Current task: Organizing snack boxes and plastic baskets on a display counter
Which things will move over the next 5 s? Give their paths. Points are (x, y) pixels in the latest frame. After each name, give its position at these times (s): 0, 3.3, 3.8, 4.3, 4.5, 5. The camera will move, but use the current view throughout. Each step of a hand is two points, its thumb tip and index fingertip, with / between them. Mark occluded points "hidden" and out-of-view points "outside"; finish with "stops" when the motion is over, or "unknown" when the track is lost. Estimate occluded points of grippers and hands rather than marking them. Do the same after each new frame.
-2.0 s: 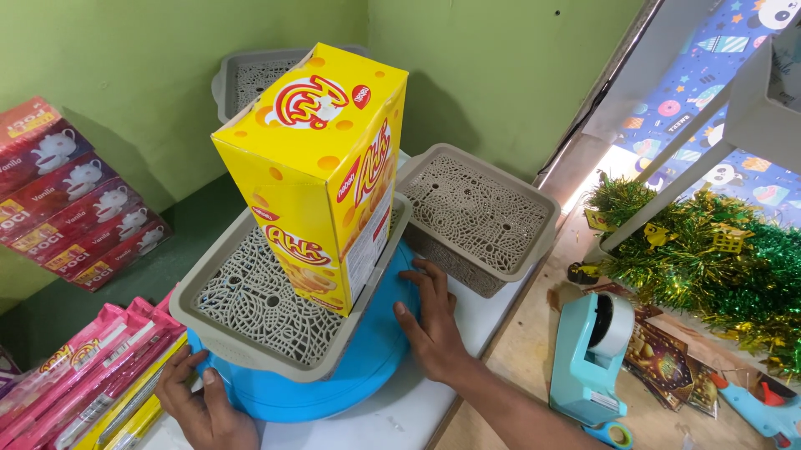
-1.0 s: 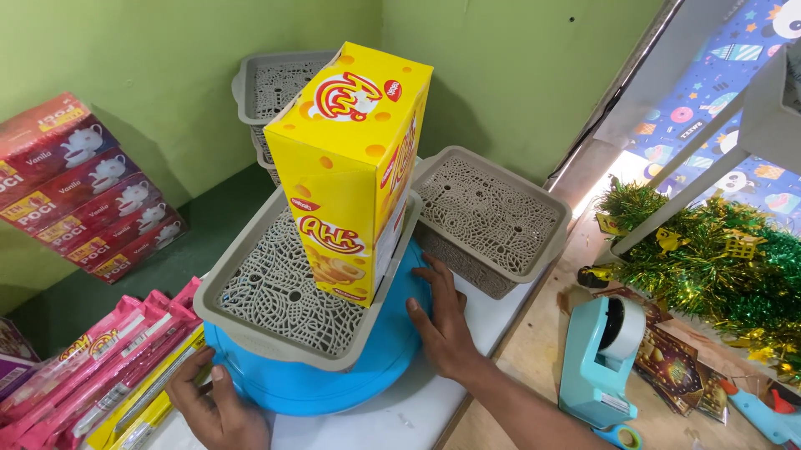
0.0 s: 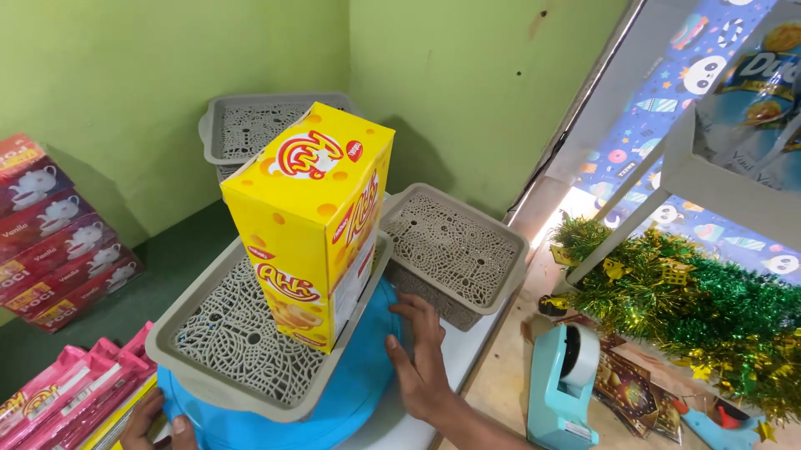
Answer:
left hand: (186, 412)/(155, 399) (569, 413)/(558, 411) unknown

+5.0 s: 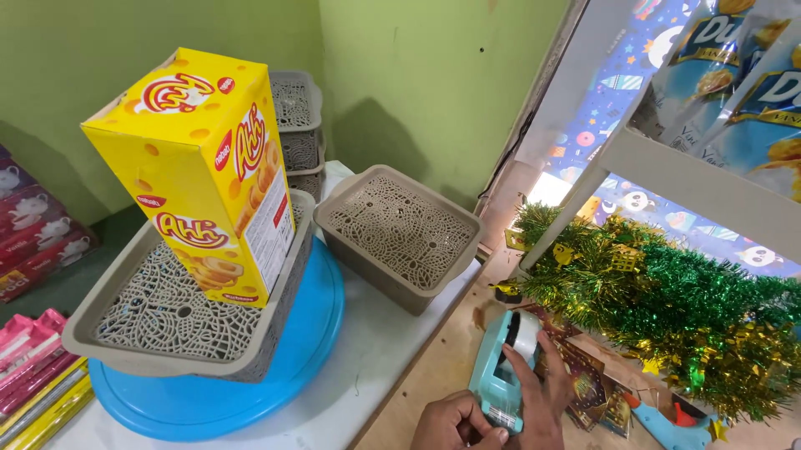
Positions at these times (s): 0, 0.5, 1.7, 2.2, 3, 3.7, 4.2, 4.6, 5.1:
yellow Ahh snack box: (206, 179) (206, 179) (206, 179) (206, 179) (248, 172) (230, 175) (218, 175) (216, 178) (212, 179)
strip of clear tape: hidden (457, 442) (183, 308) (202, 310) hidden hidden hidden hidden hidden
left hand: (505, 430)/(483, 438) (431, 446)/(419, 447) (179, 305)/(185, 304) (181, 304)/(197, 296) (218, 307)/(190, 301) (227, 308)/(200, 291) (225, 310)/(191, 283) (213, 310)/(195, 292) (219, 311)/(207, 280)
right hand: (511, 366)/(517, 345) (461, 429)/(507, 351) (176, 348)/(180, 303) (231, 276)/(285, 198) (228, 289)/(282, 196) (227, 288)/(278, 187) (217, 289)/(268, 187) stops

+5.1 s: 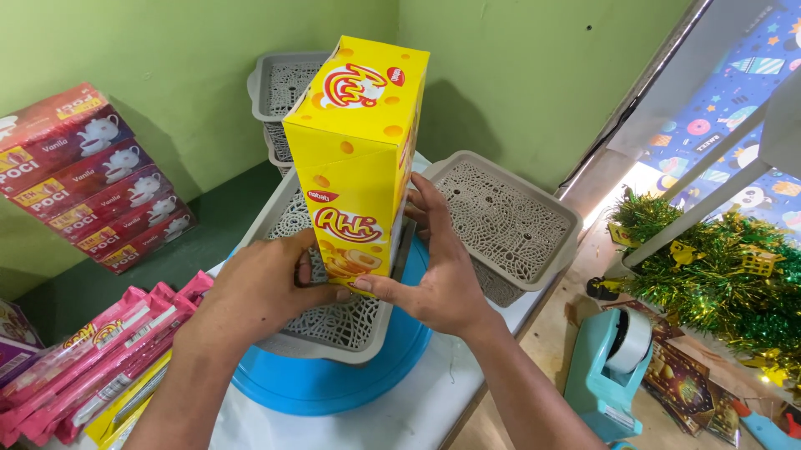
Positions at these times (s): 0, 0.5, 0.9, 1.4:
yellow Ahh snack box: (357, 165) (370, 170) (346, 202) (285, 223)
gray lace-pattern plastic basket: (323, 262) (323, 262) (311, 284) (319, 293)
left hand: (344, 295)/(327, 263) (335, 316)/(308, 259) (319, 380)/(271, 346) (317, 354)/(233, 295)
right hand: (364, 279)/(411, 177) (388, 290)/(422, 173) (462, 252)/(427, 186) (409, 264)/(383, 245)

